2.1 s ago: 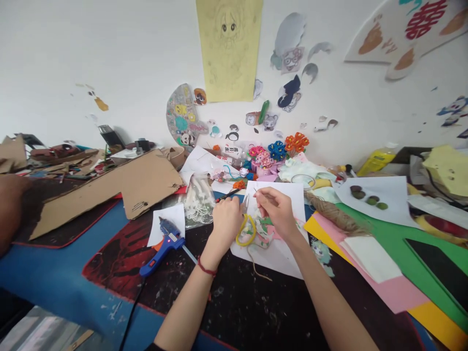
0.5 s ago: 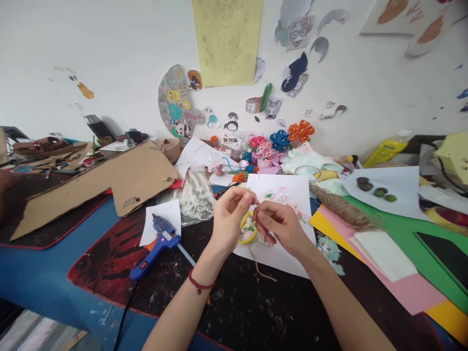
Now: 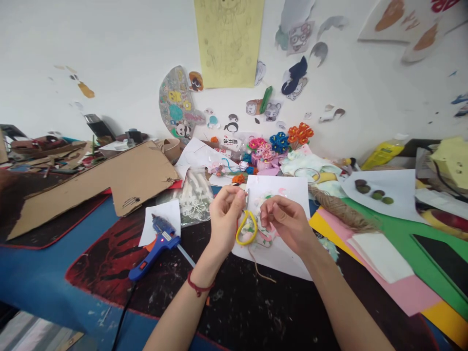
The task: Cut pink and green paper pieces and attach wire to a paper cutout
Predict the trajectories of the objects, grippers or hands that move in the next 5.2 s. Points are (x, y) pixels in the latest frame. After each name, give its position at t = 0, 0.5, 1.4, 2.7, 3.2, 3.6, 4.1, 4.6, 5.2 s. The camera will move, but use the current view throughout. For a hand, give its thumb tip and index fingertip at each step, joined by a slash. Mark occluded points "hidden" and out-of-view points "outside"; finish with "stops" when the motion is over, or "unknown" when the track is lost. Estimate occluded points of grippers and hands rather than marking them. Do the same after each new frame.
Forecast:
scissors with red and yellow handles: (246, 213) (246, 213) (246, 213) (246, 213) (238, 211) (241, 206) (264, 192) (229, 205) (222, 205)
short thin wire: (245, 193) (264, 206) (266, 206) (226, 187) (226, 219) (226, 240) (231, 243) hidden hidden
left hand: (244, 192)/(243, 197) (262, 210)/(262, 216) (262, 211)/(263, 219) (215, 186)/(219, 185) (221, 224)/(224, 227) (218, 246)/(221, 245) (225, 248)/(227, 254) (224, 246)/(227, 255) (223, 244)/(227, 246)
right hand: (272, 205)/(269, 214) (266, 202)/(269, 216) (271, 203)/(275, 217) (249, 213)/(251, 213) (242, 205)/(247, 207) (238, 203)/(242, 203) (248, 184)/(260, 188) (231, 201)/(246, 212) (234, 199)/(246, 212)

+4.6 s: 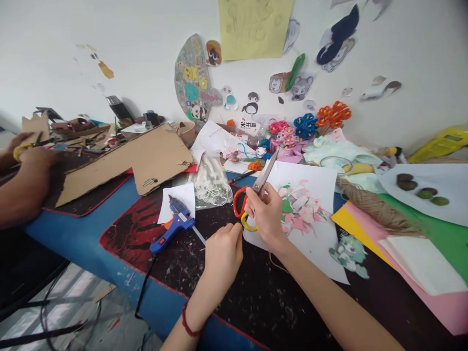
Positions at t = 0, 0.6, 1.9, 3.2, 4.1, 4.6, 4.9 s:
scissors with red and yellow handles: (257, 190) (256, 189) (255, 193) (252, 196) (245, 193) (243, 192) (259, 192)
left hand: (237, 231)/(240, 240) (236, 230)/(240, 232) stops
right hand: (248, 187)/(263, 200) (251, 185)/(263, 200) (247, 190)/(256, 202) (245, 193)/(250, 204) (242, 192)/(248, 201) (241, 192)/(248, 201) (254, 188)/(262, 199)

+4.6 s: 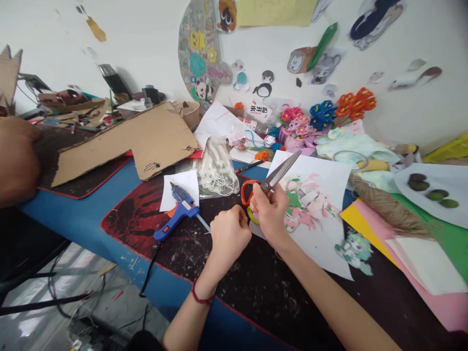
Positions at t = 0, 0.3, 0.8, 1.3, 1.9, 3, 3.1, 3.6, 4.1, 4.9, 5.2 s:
scissors with red and yellow handles: (264, 186) (277, 187) (276, 185) (272, 186) (266, 188) (282, 183) (289, 182) (281, 184) (274, 184) stops
right hand: (254, 184)/(259, 193) (268, 180)/(275, 192) (265, 184)/(276, 193) (260, 186)/(271, 196) (255, 187)/(263, 196) (270, 180)/(281, 192) (276, 179)/(288, 191) (268, 183)/(280, 193) (261, 185)/(273, 195) stops

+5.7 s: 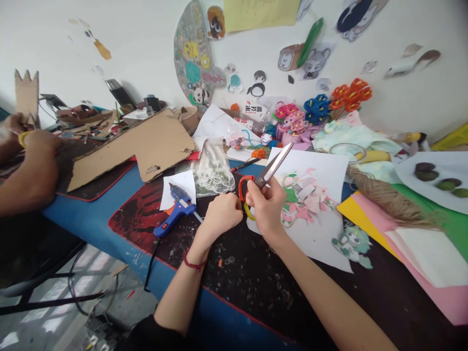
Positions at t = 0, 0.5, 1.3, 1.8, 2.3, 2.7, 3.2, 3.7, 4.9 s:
scissors with red and yellow handles: (260, 182) (260, 181) (261, 181) (262, 181) (262, 181) (261, 181) (260, 182) (260, 183) (270, 180)
right hand: (248, 181)/(260, 193) (249, 181)/(261, 192) (250, 181)/(260, 190) (251, 181)/(261, 191) (250, 182)/(259, 192) (249, 182)/(259, 192) (249, 182)/(258, 192) (250, 183)/(256, 192) (260, 179)/(272, 189)

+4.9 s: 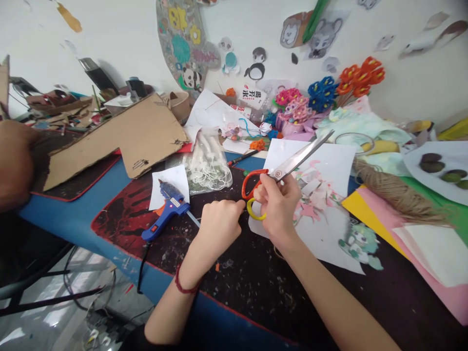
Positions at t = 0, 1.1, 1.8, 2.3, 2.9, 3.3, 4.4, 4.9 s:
right hand: (261, 175)/(274, 187) (254, 178)/(264, 189) stops

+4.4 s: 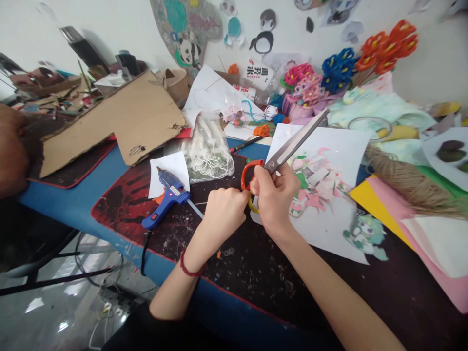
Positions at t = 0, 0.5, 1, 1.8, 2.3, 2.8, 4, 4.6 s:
scissors with red and yellow handles: (270, 167) (270, 167) (298, 162) (280, 190) (280, 190) (280, 190) (280, 190) (280, 168)
short thin wire: hidden hidden (251, 193) (348, 142) (326, 151) (317, 153) (308, 145) (313, 139)
left hand: (235, 203)/(241, 204) (235, 204)/(241, 204) (242, 194)/(247, 200) (371, 152)/(362, 166) (321, 152)/(314, 157) (303, 159)/(306, 158) (310, 143)/(303, 144) (277, 175)/(267, 168)
right hand: (257, 168)/(266, 179) (259, 167)/(269, 179) (291, 149)/(298, 164) (333, 142)/(314, 154) (335, 154)/(331, 154) (327, 155)/(317, 160) (294, 162)/(285, 153) (320, 152)/(303, 157)

